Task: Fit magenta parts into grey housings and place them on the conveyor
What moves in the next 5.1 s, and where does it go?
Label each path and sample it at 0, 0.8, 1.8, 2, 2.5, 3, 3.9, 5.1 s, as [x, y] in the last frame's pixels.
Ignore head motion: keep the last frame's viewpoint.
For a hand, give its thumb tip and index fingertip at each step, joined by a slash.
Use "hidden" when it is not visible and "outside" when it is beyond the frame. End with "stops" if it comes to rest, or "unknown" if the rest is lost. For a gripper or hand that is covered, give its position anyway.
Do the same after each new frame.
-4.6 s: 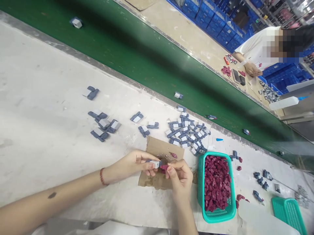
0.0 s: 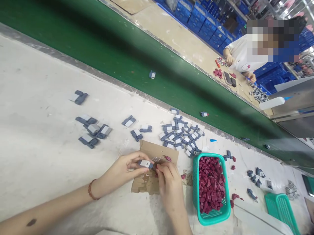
grey housing with white label: [146, 164] [145, 167] [187, 128] [182, 102] [195, 107] stops
magenta plastic part: [156, 166] [152, 168] [191, 128] [185, 103] [198, 105] stops
grey housing with white label: [153, 75] [153, 75] [153, 75] [153, 75] [178, 101] [207, 130] [166, 166] [172, 168]
magenta plastic part: hidden hidden hidden hidden hidden [219, 179] [164, 172] [170, 170]
left hand: [150, 168]/[151, 164] [150, 171]/[152, 170] [157, 115]/[155, 114] [162, 94]/[160, 93] [190, 104]/[193, 99] [185, 112]/[187, 121] [156, 160]/[152, 155] [159, 164]/[157, 160]
right hand: [160, 170]/[152, 169] [154, 169]/[150, 170] [213, 168]/[209, 162] [212, 167]/[207, 163] [213, 170]/[209, 167] [210, 177]/[209, 173] [163, 172]/[158, 175] [166, 170]/[163, 171]

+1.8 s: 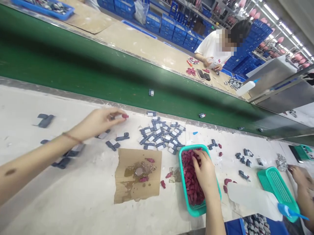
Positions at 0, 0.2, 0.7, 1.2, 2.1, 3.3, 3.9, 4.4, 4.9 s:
grey housing with white label: [117, 116] [134, 98] [201, 117] stops
magenta plastic part: [125, 116] [136, 98] [150, 98] stops
grey housing with white label: [152, 93] [152, 93] [153, 103] [155, 118] [120, 158] [128, 162] [127, 165] [127, 166] [133, 166]
magenta plastic part: hidden hidden hidden [183, 160] [142, 170] [140, 173] [139, 176] [143, 174] [142, 172]
left hand: [126, 118]/[127, 118] [132, 98]/[131, 98] [165, 102]/[167, 97] [155, 110]/[160, 118] [128, 160]/[126, 157] [133, 163]/[135, 162] [133, 166]/[136, 164] [134, 174]/[139, 163] [136, 172]/[140, 163]
right hand: [195, 156]/[191, 152] [195, 155]/[190, 153] [196, 158]/[192, 156] [187, 164]/[185, 160] [141, 172]/[136, 175] [142, 168]/[138, 169] [141, 171]/[132, 173] [140, 171]/[137, 172] [149, 171]/[143, 168]

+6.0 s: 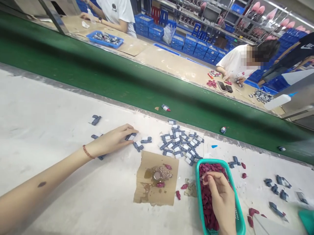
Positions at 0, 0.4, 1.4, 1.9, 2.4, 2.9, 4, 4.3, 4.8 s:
grey housing with white label: [131, 136] [130, 138] [147, 167] [148, 170] [151, 172] [164, 118] [171, 113] stops
magenta plastic part: [206, 178] [168, 169] [156, 171] [156, 168] [159, 171] [174, 121] [175, 115] stops
grey housing with white label: [111, 145] [111, 145] [111, 145] [111, 145] [111, 145] hidden [117, 144] [140, 159] [145, 166]
magenta plastic part: hidden hidden hidden hidden hidden hidden [166, 168] [156, 177] [156, 176]
left hand: [134, 140]/[138, 135] [140, 140]/[133, 136] [151, 171]/[150, 166] [151, 174]/[149, 171] [153, 177]/[149, 173] [161, 119]/[158, 114] [120, 147]/[125, 140] [142, 157]/[142, 152] [150, 164]/[146, 160]
right hand: [207, 175]/[205, 177] [172, 174]/[169, 171] [160, 174]/[156, 179] [158, 173]/[156, 173] [156, 174]/[152, 178] [208, 179]/[204, 171] [171, 168]/[168, 169] [160, 174]/[156, 177] [160, 175]/[155, 179]

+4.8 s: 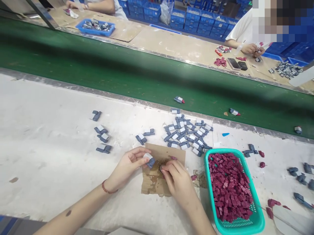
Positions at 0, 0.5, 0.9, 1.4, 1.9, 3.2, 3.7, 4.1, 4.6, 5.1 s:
grey housing with white label: [149, 160] [146, 158] [150, 170] [149, 168] [150, 167] [153, 92] stops
magenta plastic part: [162, 169] [166, 166] [162, 170] [157, 173] [156, 171] [157, 90] stops
grey housing with white label: [96, 116] [96, 116] [96, 116] [96, 116] [96, 116] [96, 116] [88, 106] [118, 128] [147, 158] [147, 158]
magenta plastic part: hidden hidden hidden hidden hidden hidden hidden hidden [169, 164] [158, 164]
left hand: [153, 158]/[150, 154] [151, 162]/[154, 159] [153, 170]/[151, 174] [154, 168]/[152, 174] [155, 168]/[153, 173] [145, 101]/[146, 99] [92, 111]/[94, 104] [120, 126]/[120, 127] [150, 162]/[151, 154] [150, 161]/[152, 154]
right hand: [165, 168]/[161, 172] [169, 166]/[166, 167] [166, 167]/[163, 167] [162, 169]/[158, 171] [161, 171]/[155, 172] [220, 173]/[215, 174] unknown

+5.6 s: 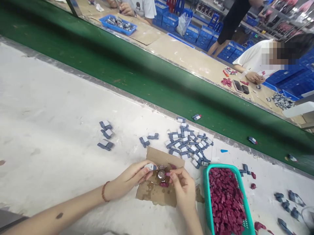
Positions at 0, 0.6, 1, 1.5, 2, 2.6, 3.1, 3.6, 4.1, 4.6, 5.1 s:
grey housing with white label: [150, 168] [152, 178] [152, 178] [160, 162] [233, 140] stops
magenta plastic part: [168, 174] [160, 177] [158, 177] [166, 164] [236, 139] stops
grey housing with white label: [108, 133] [108, 133] [108, 133] [108, 133] [106, 134] [104, 136] [127, 150] [151, 165] [153, 174] [152, 175] [151, 179]
magenta plastic part: hidden hidden hidden hidden hidden [183, 170] [163, 173] [160, 174] [164, 174] [159, 175] [158, 180]
left hand: [151, 166]/[153, 177] [153, 179]/[156, 183] [154, 181]/[151, 187] [153, 165]/[156, 155] [159, 104]/[160, 96] [106, 141]/[109, 134] [132, 151]/[131, 145] [152, 169]/[151, 163] [151, 177]/[155, 174] [151, 177]/[155, 176] [151, 181]/[156, 178]
right hand: [171, 172]/[168, 176] [165, 173]/[162, 177] [161, 173]/[158, 182] [210, 181]/[205, 176] [215, 177]/[214, 179] [184, 170]/[180, 170] [165, 175]/[162, 177] [164, 176]/[158, 181] [168, 172]/[166, 175] [161, 172]/[159, 175] [157, 178]/[154, 181]

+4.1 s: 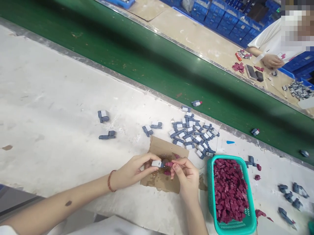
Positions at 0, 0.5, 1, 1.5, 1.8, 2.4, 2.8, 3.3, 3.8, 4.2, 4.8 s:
grey housing with white label: [158, 164] [157, 164] [157, 169] [163, 121] [173, 92] [179, 93] stops
magenta plastic part: [169, 164] [164, 165] [164, 170] [182, 127] [181, 94] [200, 101] stops
grey housing with white label: [104, 116] [104, 116] [104, 116] [104, 116] [104, 116] [104, 116] [105, 114] [157, 161] [159, 155] [158, 156] [161, 165]
magenta plastic part: hidden hidden hidden hidden hidden hidden hidden [185, 168] [166, 166] [169, 166] [169, 168]
left hand: [156, 166]/[159, 163] [156, 166]/[160, 165] [156, 170]/[161, 167] [164, 122]/[161, 116] [173, 93]/[173, 91] [112, 123]/[119, 115] [109, 118]/[108, 112] [164, 161]/[164, 154] [162, 159]/[159, 152] [160, 157]/[164, 151] [160, 166]/[168, 162]
right hand: [173, 162]/[172, 165] [166, 162]/[164, 164] [162, 167]/[159, 170] [222, 178]/[214, 171] [218, 174]/[212, 169] [218, 170]/[212, 169] [220, 172]/[215, 171] [190, 169]/[184, 168] [169, 168]/[162, 167] [173, 167]/[166, 166] [174, 168]/[168, 167]

